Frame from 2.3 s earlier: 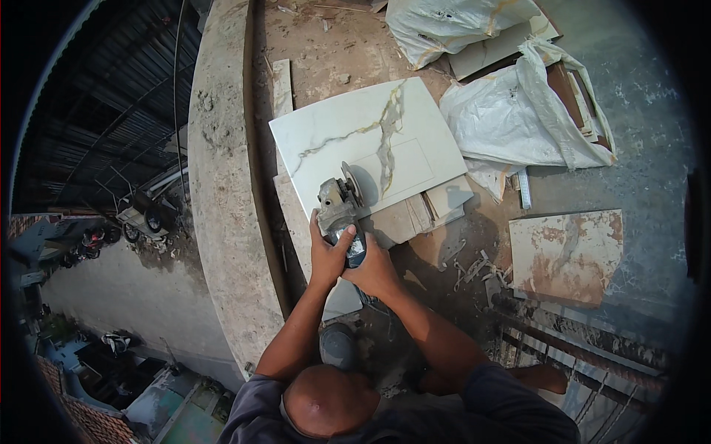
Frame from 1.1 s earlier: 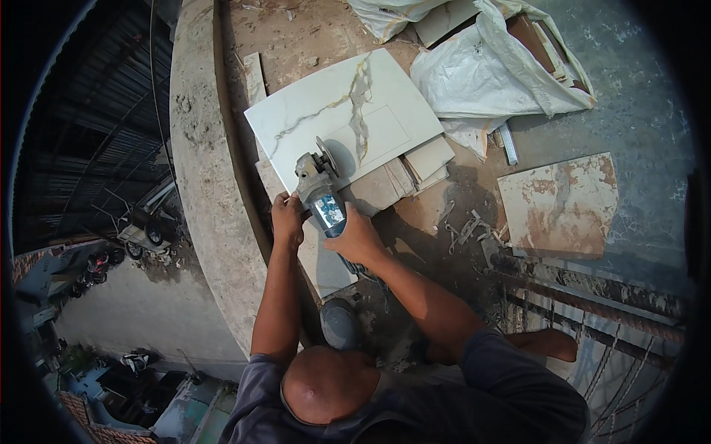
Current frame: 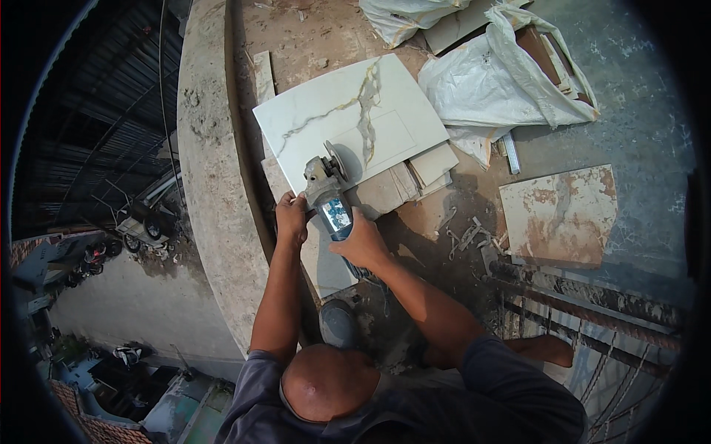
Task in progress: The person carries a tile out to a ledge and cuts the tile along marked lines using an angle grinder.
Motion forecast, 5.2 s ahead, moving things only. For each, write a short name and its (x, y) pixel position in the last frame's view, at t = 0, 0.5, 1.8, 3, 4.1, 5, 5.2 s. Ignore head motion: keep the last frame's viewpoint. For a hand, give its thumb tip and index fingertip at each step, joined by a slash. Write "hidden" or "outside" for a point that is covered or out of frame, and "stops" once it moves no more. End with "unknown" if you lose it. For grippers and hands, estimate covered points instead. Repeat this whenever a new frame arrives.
blue and grey angle grinder: (331, 202) (331, 203) (333, 203) (449, 183) (458, 192) (475, 193) (470, 191)
white marble-pattern tile with marked lines: (352, 123) (352, 123) (352, 123) (342, 134) (352, 142) (365, 163) (367, 160)
left hand: (302, 193)/(305, 193) (303, 194)/(305, 193) (304, 191)/(306, 192) (286, 193)/(294, 184) (244, 131)/(253, 152) (382, 246)/(384, 240) (370, 244)/(372, 240)
right hand: (334, 244)/(355, 212) (334, 245)/(357, 211) (337, 245)/(358, 212) (429, 229)/(444, 205) (436, 236)/(452, 212) (449, 234)/(466, 215) (446, 232)/(463, 212)

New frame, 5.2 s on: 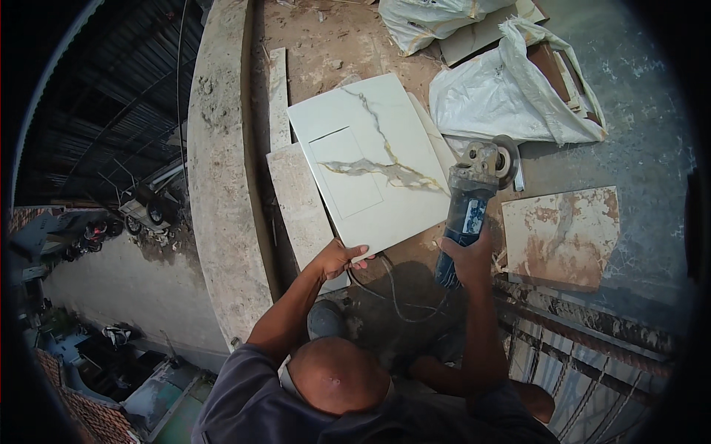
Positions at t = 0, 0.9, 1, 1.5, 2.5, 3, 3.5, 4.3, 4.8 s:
blue and grey angle grinder: (471, 200) (404, 189) (387, 184) (314, 166) stops
left hand: (366, 246)/(369, 242) (360, 238)/(355, 248) (347, 222)/(344, 223) (326, 166)/(298, 150) (325, 163)/(303, 152) (323, 162)/(301, 151) (325, 163)/(303, 151) (324, 165)/(303, 153) (317, 164)/(302, 153)
right hand: (443, 239)/(462, 221) (393, 234)/(411, 210) (379, 231)/(399, 208) (320, 214)/(341, 182) (314, 212)/(338, 180) (312, 211)/(334, 184) unknown

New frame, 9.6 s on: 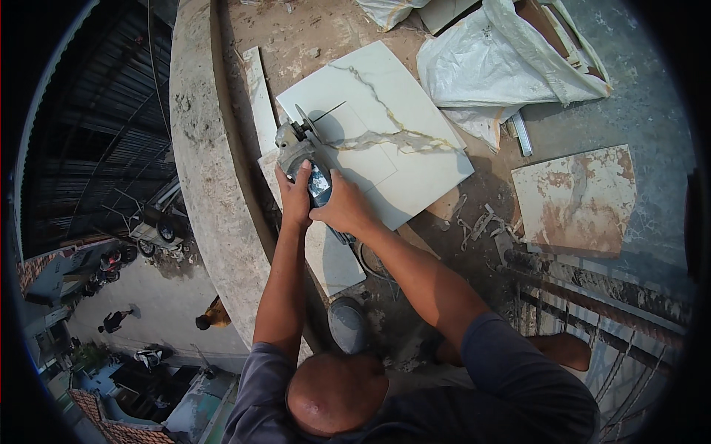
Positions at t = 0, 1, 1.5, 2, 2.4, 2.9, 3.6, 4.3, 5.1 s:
blue and grey angle grinder: (307, 165) (308, 169) (308, 170) (310, 172) (309, 174) (312, 176) (315, 178) (317, 180) (320, 184)
left hand: (307, 161)/(293, 154) (310, 164)/(295, 157) (310, 166)/(296, 158) (313, 168)/(299, 161) (311, 169)/(299, 161) (316, 171)/(301, 162) (318, 173)/(302, 164) (319, 176)/(304, 168) (322, 180)/(306, 171)
right hand: (317, 215)/(338, 174) (319, 219)/(340, 178) (319, 219)/(340, 177) (321, 221)/(341, 180) (320, 222)/(342, 180) (323, 225)/(346, 181) (326, 227)/(346, 184) (328, 229)/(346, 188) (330, 234)/(352, 188)

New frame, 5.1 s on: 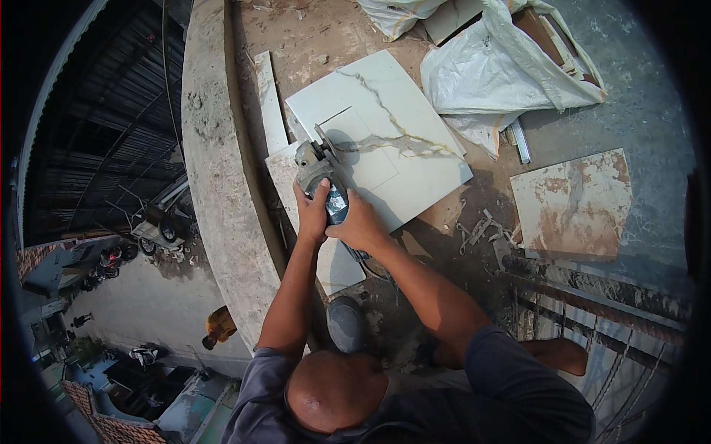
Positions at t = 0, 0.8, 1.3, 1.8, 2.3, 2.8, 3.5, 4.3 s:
blue and grey angle grinder: (323, 184) (326, 189) (329, 191) (331, 194) (331, 196) (334, 200) (335, 206) (339, 210)
left hand: (326, 181)/(311, 172) (329, 184)/(316, 176) (332, 187)/(316, 177) (334, 191)/(319, 181) (333, 193)/(319, 183) (337, 196)/(323, 186) (338, 201)/(322, 190) (341, 204)/(327, 194)

